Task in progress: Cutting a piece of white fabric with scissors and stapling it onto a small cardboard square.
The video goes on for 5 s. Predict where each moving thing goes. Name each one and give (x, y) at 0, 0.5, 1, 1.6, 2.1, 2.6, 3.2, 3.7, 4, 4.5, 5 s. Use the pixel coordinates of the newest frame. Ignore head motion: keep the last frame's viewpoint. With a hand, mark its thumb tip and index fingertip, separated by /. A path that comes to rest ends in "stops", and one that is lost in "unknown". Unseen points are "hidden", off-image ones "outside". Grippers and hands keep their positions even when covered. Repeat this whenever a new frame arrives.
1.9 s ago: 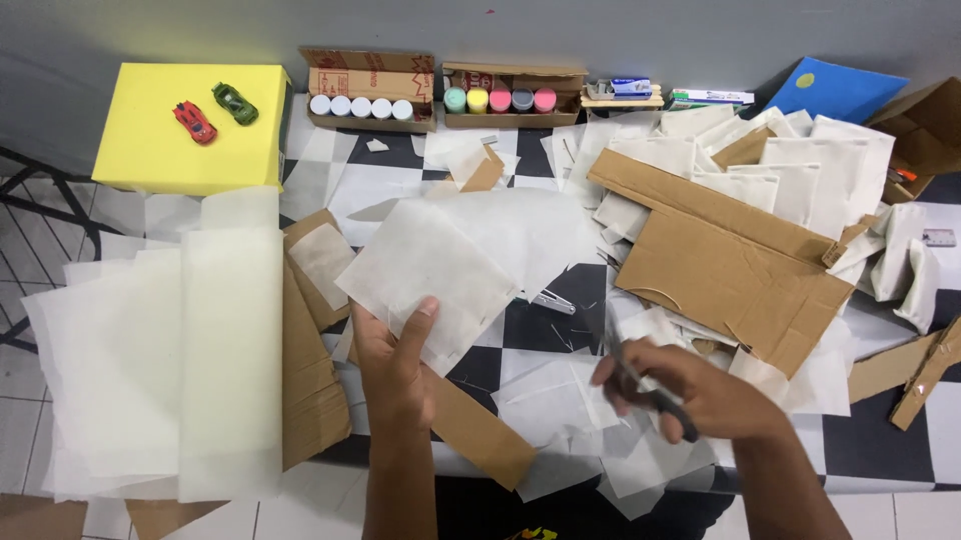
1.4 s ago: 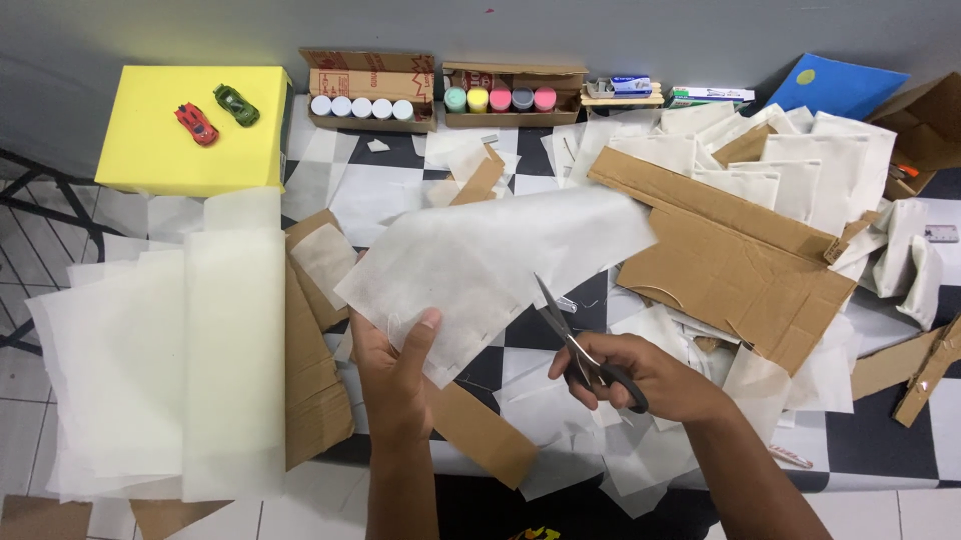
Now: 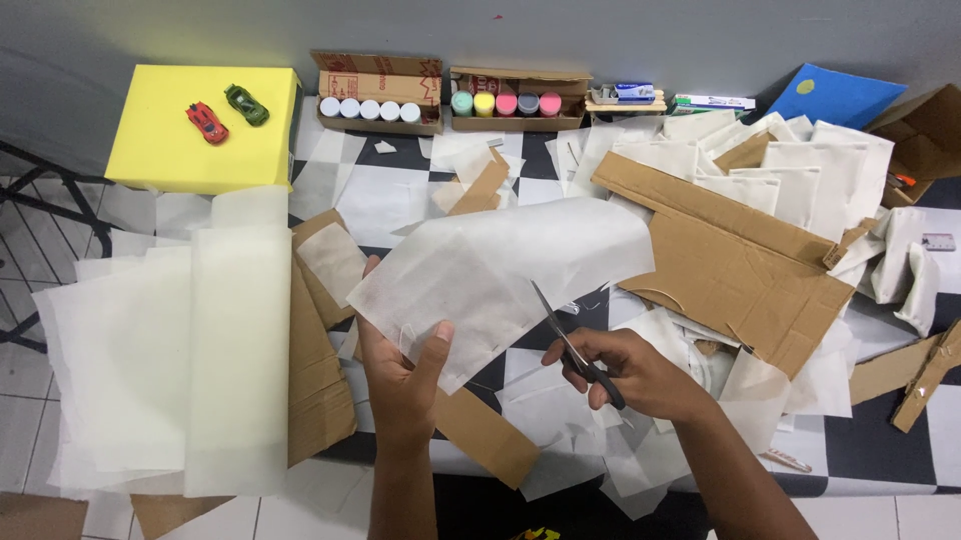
fabric-covered cardboard square: (444, 305) (445, 304) (453, 309) (465, 317) (477, 326) (488, 337) (498, 370) (508, 372) (507, 374) stops
white fabric offcut: (571, 245) (569, 236) (574, 242) (577, 250) (576, 265) (543, 250) (561, 282) (541, 266) (540, 274) (524, 263) (505, 255)
left hand: (446, 325)/(376, 264) (446, 325)/(375, 266) (450, 329)/(382, 268) (462, 340)/(398, 276) (472, 348)/(414, 284) (481, 357)/(424, 291) (461, 328)/(436, 333) (472, 340)/(452, 343) (471, 345)/(451, 350) (480, 357)/(461, 355) (476, 360)/(456, 363)
right hand: (593, 399)/(549, 368) (572, 391)/(558, 361) (575, 391)/(561, 362) (589, 396)/(560, 363) (591, 396)/(574, 366) (597, 395)/(573, 358) (573, 399)/(563, 377) (585, 416)/(566, 389) (577, 416)/(564, 389) (586, 415)/(582, 392) (575, 419)/(568, 390)

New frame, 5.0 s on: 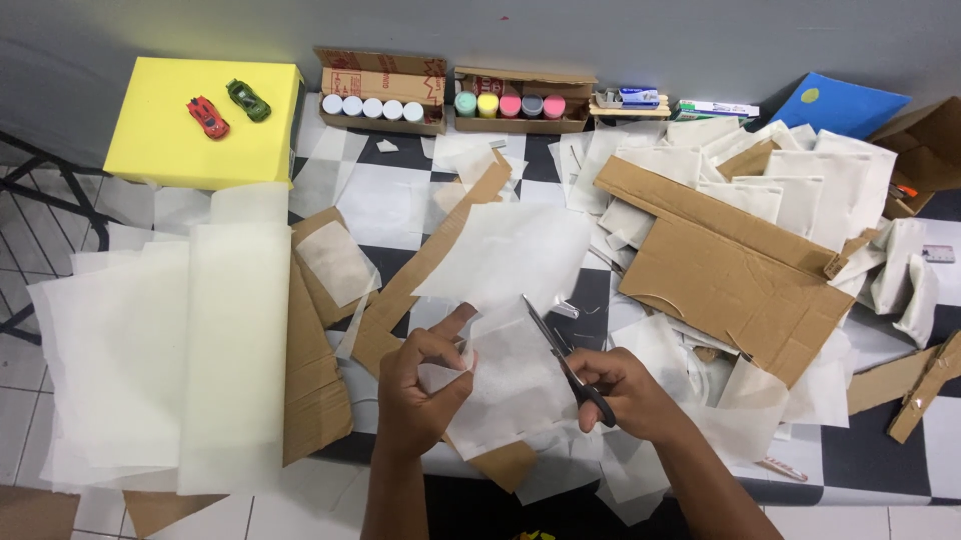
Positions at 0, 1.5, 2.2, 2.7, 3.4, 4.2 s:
black-handled scissors: (566, 364) (655, 327) (521, 360) (512, 354) (526, 363) (550, 338)
fabric-covered cardboard square: (510, 384) (538, 323) stops
white fabric offcut: (508, 258) (470, 282) (460, 281) (456, 281) (447, 285) (458, 281)
left hand: (476, 363)/(456, 366) (487, 300)/(469, 306) (483, 292)/(458, 292) (480, 297)/(456, 297) (457, 306)/(446, 291) (464, 321)/(445, 292)
right hand: (574, 424)/(567, 395) (620, 352)/(623, 305) (508, 409)/(508, 398) (504, 400)/(505, 390) (518, 414)/(524, 397) (593, 361)/(583, 346)

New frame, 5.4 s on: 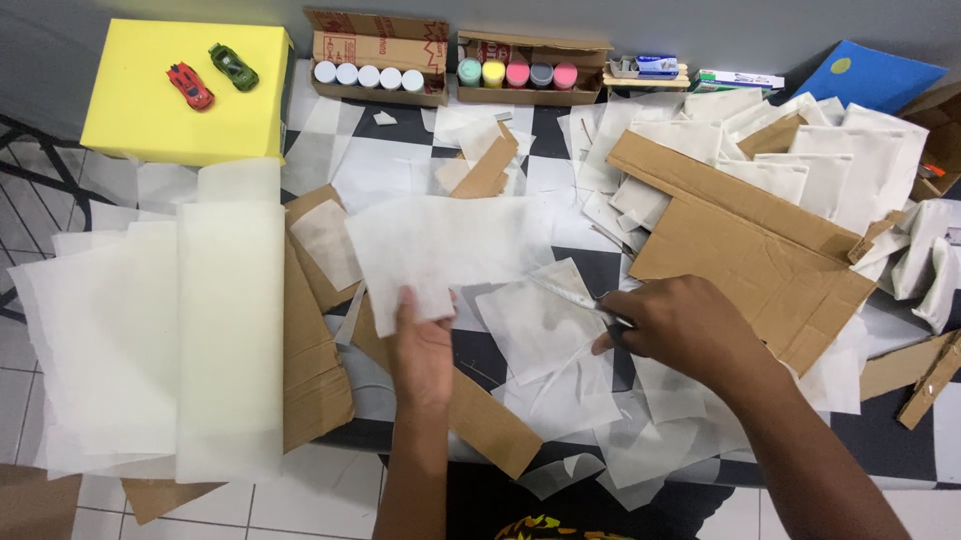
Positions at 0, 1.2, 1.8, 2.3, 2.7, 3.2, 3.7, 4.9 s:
black-handled scissors: (592, 305) (706, 339) stops
fabric-covered cardboard square: (539, 318) (550, 265) (549, 166) (548, 164) (552, 155) (556, 154) (570, 176) (543, 212)
white fabric offcut: (443, 249) (412, 258) stops
left hand: (401, 288)/(411, 266) (512, 270)/(495, 258) (529, 199)/(514, 192) (534, 202)/(517, 195) (539, 210)/(521, 189) (542, 211)/(516, 185) (531, 228)/(537, 217) (544, 244)/(533, 225)
right hand: (611, 336)/(605, 311) (619, 297)/(622, 278) (559, 195)/(563, 188) (569, 199)/(572, 188) (577, 197)/(606, 172) (556, 204)/(545, 198) (569, 216)/(569, 210) (553, 247)/(570, 214)

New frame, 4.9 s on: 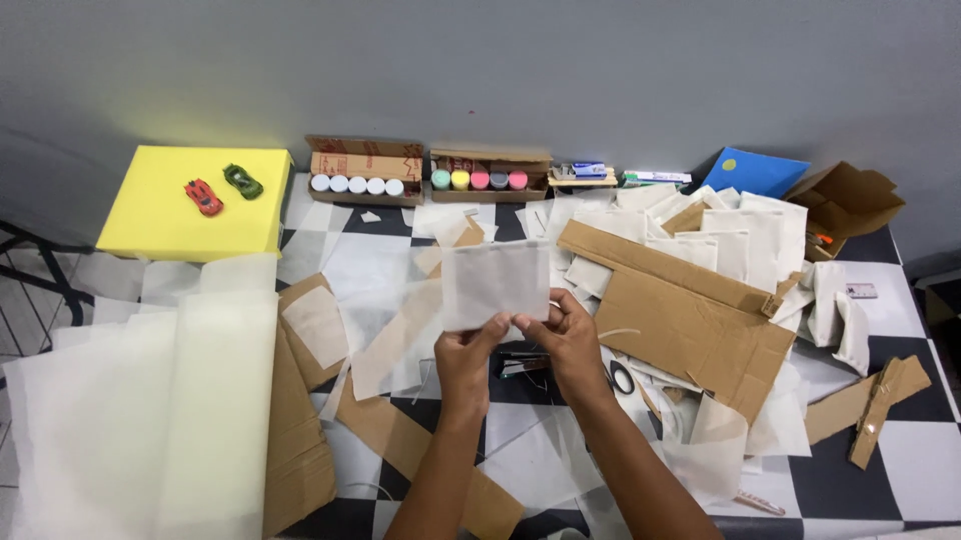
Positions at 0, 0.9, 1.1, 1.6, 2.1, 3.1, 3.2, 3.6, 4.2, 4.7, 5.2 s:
small green stapler: (522, 363) (498, 318) (499, 315) (504, 314) (508, 312) (507, 311) (506, 310) (505, 308) (507, 307) (514, 306) (495, 316)
fabric-covered cardboard square: (495, 287) (464, 276) (466, 277) (469, 281) (474, 281) (496, 269) (497, 269) (497, 268) (501, 269) (504, 266) (513, 272)
left hand: (505, 316)/(495, 302) (480, 306)/(467, 292) (481, 307)/(467, 292) (484, 309)/(469, 292) (488, 307)/(474, 289) (481, 303)/(469, 295) (482, 303)/(469, 295) (484, 302)/(471, 295) (478, 300)/(469, 296) (477, 302)/(474, 306) (486, 304)/(479, 315)
right hand: (513, 318)/(526, 290) (490, 324)/(495, 305) (491, 320)/(494, 304) (500, 319)/(501, 306) (506, 312)/(505, 305) (501, 316)/(506, 312) (498, 317)/(507, 315) (494, 313)/(505, 315) (501, 306)/(502, 313) (513, 308)/(513, 312) (485, 325)/(495, 318)

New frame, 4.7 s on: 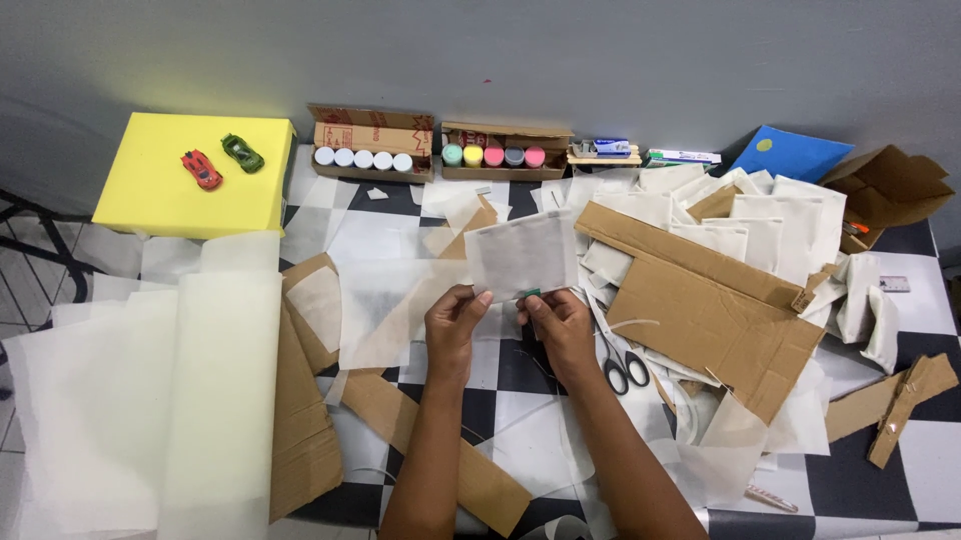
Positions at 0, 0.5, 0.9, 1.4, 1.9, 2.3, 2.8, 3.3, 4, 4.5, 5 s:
small green stapler: (530, 297) (510, 308) (510, 305) (518, 303) (526, 339) (622, 293) (623, 306) (578, 324) (563, 332) (559, 335) (569, 331)
fabric-covered cardboard square: (521, 255) (531, 261) (529, 256) (509, 248) (507, 251) (526, 284) (546, 343) (546, 359) (540, 358) (527, 339) (541, 310)
left hand: (491, 292)/(487, 295) (500, 294)/(493, 305) (498, 292)/(493, 299) (479, 290)/(473, 288) (494, 297)/(490, 292) (493, 303)/(472, 268) (503, 306)/(519, 299) (536, 333)/(540, 321) (540, 329)/(535, 321) (525, 316)/(519, 308) (530, 322)/(522, 319)
right hand: (528, 298)/(528, 302) (499, 315)/(509, 308) (500, 309)/(508, 313) (518, 309)/(517, 296) (508, 311)/(507, 303) (583, 282)/(589, 274) (586, 312)/(589, 299) (549, 332)/(552, 312) (543, 337)/(546, 318) (533, 320)/(540, 318) (530, 318)/(535, 326)

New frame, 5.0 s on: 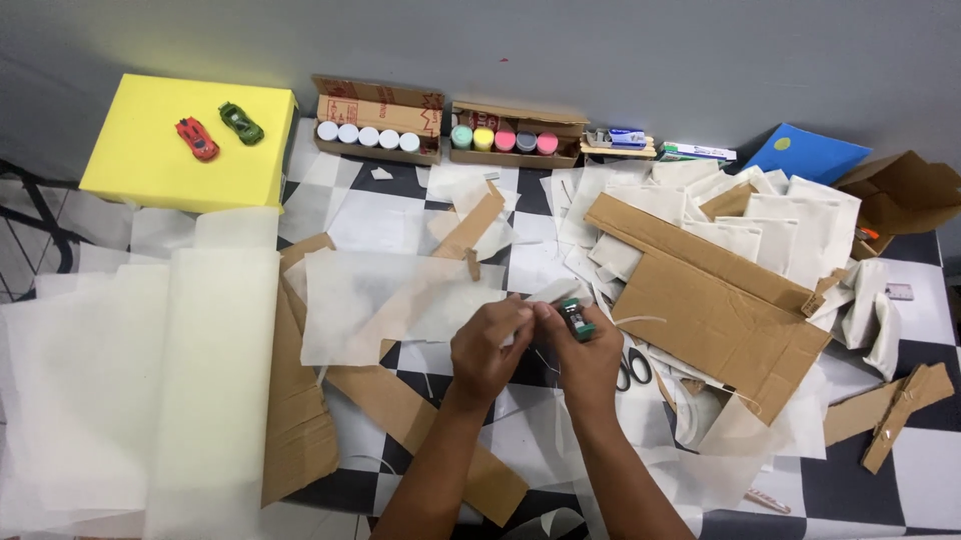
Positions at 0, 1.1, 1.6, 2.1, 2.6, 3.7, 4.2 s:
small green stapler: (577, 320) (575, 313) (544, 305) (540, 305) stops
fabric-covered cardboard square: (550, 297) (527, 261) (519, 263) (522, 263) (525, 267) stops
left hand: (538, 309)/(532, 306) (538, 297)/(521, 285) (528, 300)/(517, 290) (524, 299)/(516, 285) (527, 298)/(521, 286) (524, 296)/(516, 280) (529, 299)/(523, 283)
right hand: (537, 306)/(541, 314) (543, 297)/(545, 321) (545, 306)/(536, 294) stops

